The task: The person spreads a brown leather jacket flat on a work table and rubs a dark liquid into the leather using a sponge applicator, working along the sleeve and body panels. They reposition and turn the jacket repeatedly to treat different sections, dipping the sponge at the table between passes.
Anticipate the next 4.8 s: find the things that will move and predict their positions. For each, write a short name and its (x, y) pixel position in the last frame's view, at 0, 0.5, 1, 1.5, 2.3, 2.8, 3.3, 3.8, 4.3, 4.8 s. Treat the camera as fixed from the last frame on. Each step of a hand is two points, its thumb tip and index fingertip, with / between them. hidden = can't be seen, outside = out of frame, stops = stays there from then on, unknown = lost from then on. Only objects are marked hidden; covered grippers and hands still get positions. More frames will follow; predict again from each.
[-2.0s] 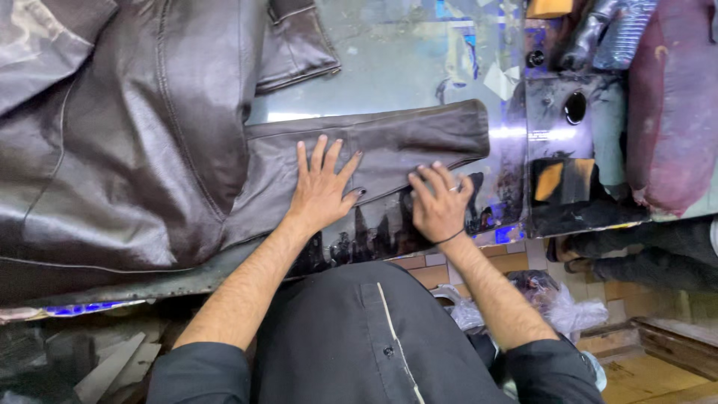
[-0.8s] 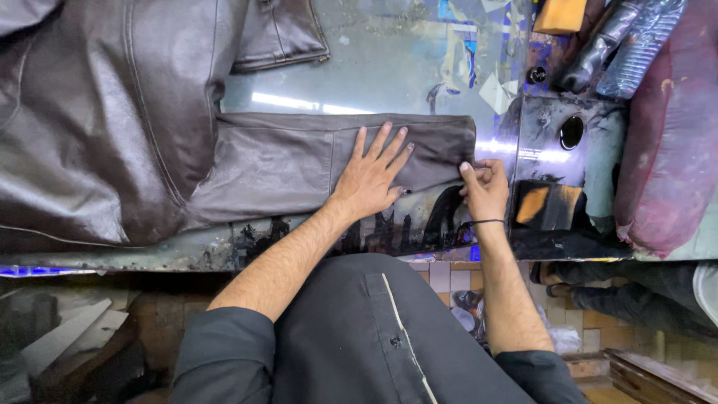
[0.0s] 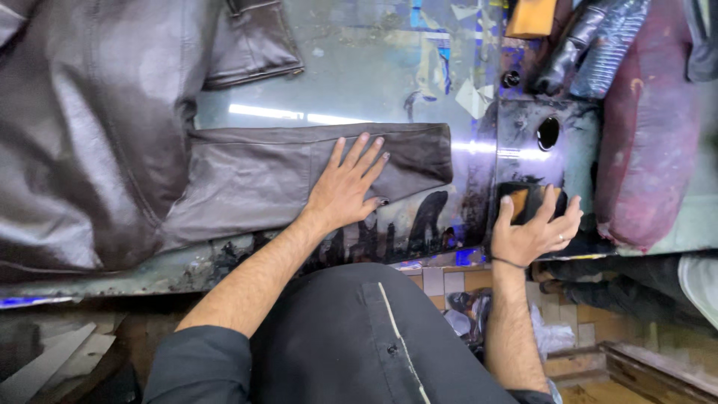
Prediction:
dye-stained orange sponge: (531, 202) (554, 197) (550, 202) (513, 207) (525, 220) (497, 209) (500, 224) (496, 227) (405, 223) (369, 186)
left hand: (379, 204)/(384, 156) (371, 222)/(376, 176) (365, 228)/(370, 182) (362, 230)/(367, 185) (361, 232)/(365, 189) (359, 233)/(363, 189) (330, 235)/(340, 193) (328, 236)/(335, 194) (309, 235)/(313, 183) (308, 241)/(306, 179)
right hand: (510, 201)/(549, 192) (540, 191)/(558, 180) (534, 201)/(548, 190) (524, 219)/(532, 205) (518, 231)/(518, 220) (518, 226)/(518, 213) (496, 230)/(505, 217) (477, 228)/(493, 214) (385, 230)/(404, 214) (348, 194)/(346, 182)

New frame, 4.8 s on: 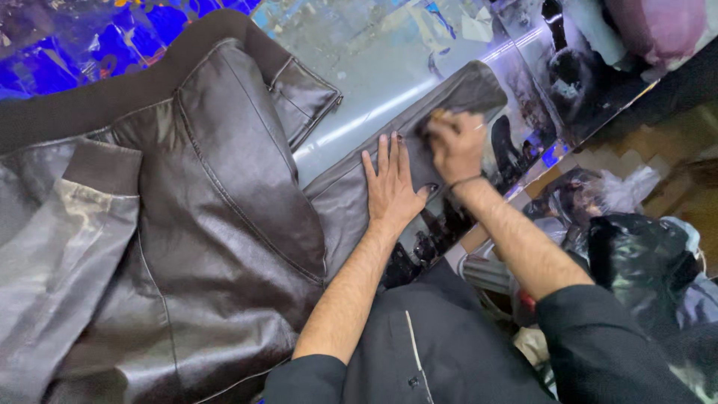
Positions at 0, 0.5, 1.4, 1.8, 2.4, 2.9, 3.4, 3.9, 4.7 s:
dye-stained orange sponge: (439, 123) (459, 91) (499, 99) (438, 130) (439, 132) (472, 81) (467, 76) (489, 64) (455, 110)
left hand: (430, 191)/(398, 141) (430, 190)/(400, 139) (430, 193)/(401, 142) (429, 193)/(401, 144) (419, 191)/(396, 145) (412, 199)/(376, 148) (413, 197)/(376, 147) (415, 196)/(380, 147) (409, 203)/(377, 154)
right hand: (443, 127)/(436, 117) (462, 101)/(454, 89) (480, 126)/(471, 120) (450, 129)/(451, 127) (441, 149)/(441, 133) (460, 103)/(450, 94) (470, 96)/(456, 89) (481, 99)/(469, 84) (443, 132)/(437, 124)

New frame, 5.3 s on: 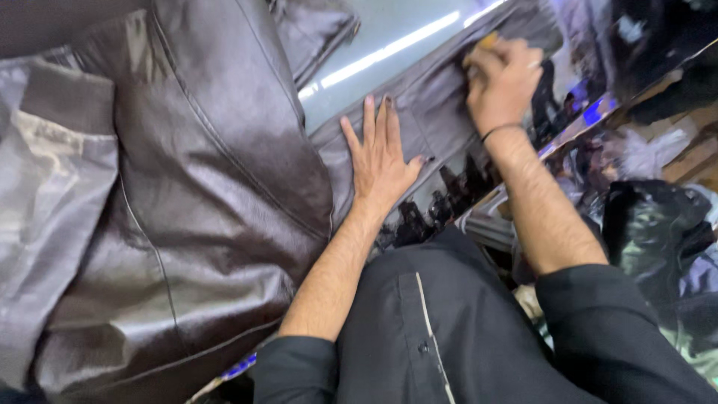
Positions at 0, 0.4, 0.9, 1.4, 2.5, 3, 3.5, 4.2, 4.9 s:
dye-stained orange sponge: (485, 50) (426, 83) (432, 67) hidden (546, 64) (539, 64) (533, 65) (451, 140) (486, 112)
left hand: (423, 162)/(389, 103) (421, 164)/(384, 103) (420, 163)/(379, 100) (419, 163)/(397, 111) (416, 174)/(395, 119) (415, 175)/(394, 118) (413, 174)/(392, 117) (416, 175)/(395, 120) (409, 168)/(397, 118)
right hand: (463, 81)/(457, 64) (442, 90)/(432, 79) (438, 94)/(426, 88) unknown

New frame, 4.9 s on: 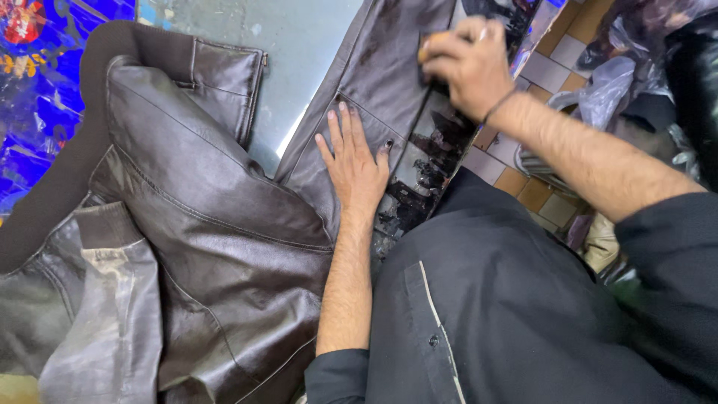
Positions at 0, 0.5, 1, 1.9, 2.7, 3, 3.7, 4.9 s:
dye-stained orange sponge: (431, 56) (425, 71) (408, 72) (408, 68) (403, 73) (394, 44) (343, 82) (354, 121)
left hand: (387, 147)/(350, 109) (378, 144)/(350, 111) (385, 154)/(350, 113) (391, 160)/(332, 111) stops
right hand: (446, 78)/(431, 88) (431, 94)/(417, 97) (417, 103)/(405, 108) (427, 90)/(408, 100) (416, 97)/(401, 99) (391, 88)/(387, 85) (366, 86)/(354, 92) (375, 107)/(365, 108)

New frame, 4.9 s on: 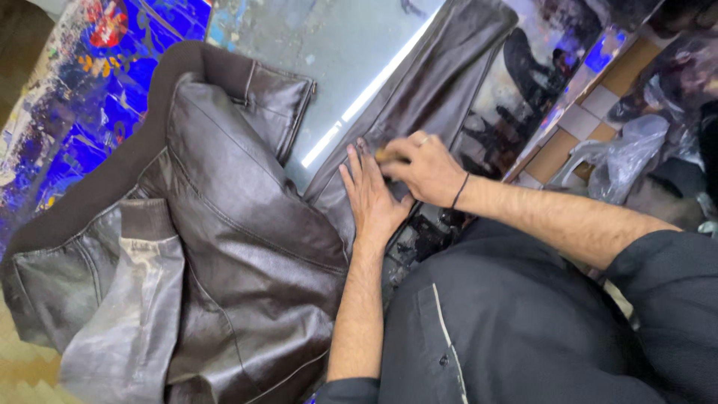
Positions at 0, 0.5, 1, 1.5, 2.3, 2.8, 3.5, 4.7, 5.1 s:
brown leather jacket: (213, 236) (213, 236) (213, 236) (213, 236) (213, 236) (213, 236) (282, 258) (271, 220) (285, 216)
dye-stained orange sponge: (387, 157) (410, 122) (468, 50) (455, 21) (496, 39) outside outside outside outside
left hand: (413, 196)/(364, 146) (415, 193)/(367, 144) (420, 188)/(367, 138) (421, 187)/(373, 142) (424, 180)/(385, 137) (417, 181)/(382, 147) (357, 287)/(352, 275) (386, 167)/(359, 147) (380, 171)/(361, 154)
right hand: (409, 147)/(399, 147) (417, 125)/(405, 119) (480, 79)/(473, 61) (472, 50)/(453, 44) (520, 30)/(505, 32) outside outside outside outside

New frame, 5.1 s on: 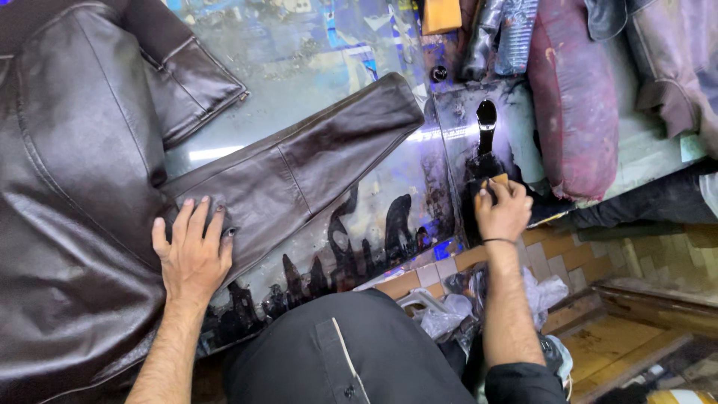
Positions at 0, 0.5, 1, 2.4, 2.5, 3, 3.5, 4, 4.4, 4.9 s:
brown leather jacket: (90, 202) (90, 202) (90, 202) (14, 231) (12, 223) (18, 220) (4, 225) (15, 229) stops
dye-stained orange sponge: (494, 189) (504, 193) (491, 179) (316, 153) (332, 179) (297, 171) (313, 195) (300, 165) (239, 179) (237, 172)
left hand: (228, 236)/(220, 210) (233, 232)/(223, 207) (223, 231)/(219, 208) (161, 222)/(167, 210) (166, 220)/(165, 213) (184, 195)/(194, 186) (162, 225)/(173, 202) (170, 225)/(171, 194) stops
right hand: (490, 187)/(498, 176) (495, 184)/(501, 172) (496, 184)/(499, 170) (332, 163)/(312, 141) (348, 189)/(328, 164) (313, 176)/(292, 152) (313, 198)/(318, 177) (274, 189)/(267, 176) (262, 182)/(253, 169) (262, 174)/(250, 167)

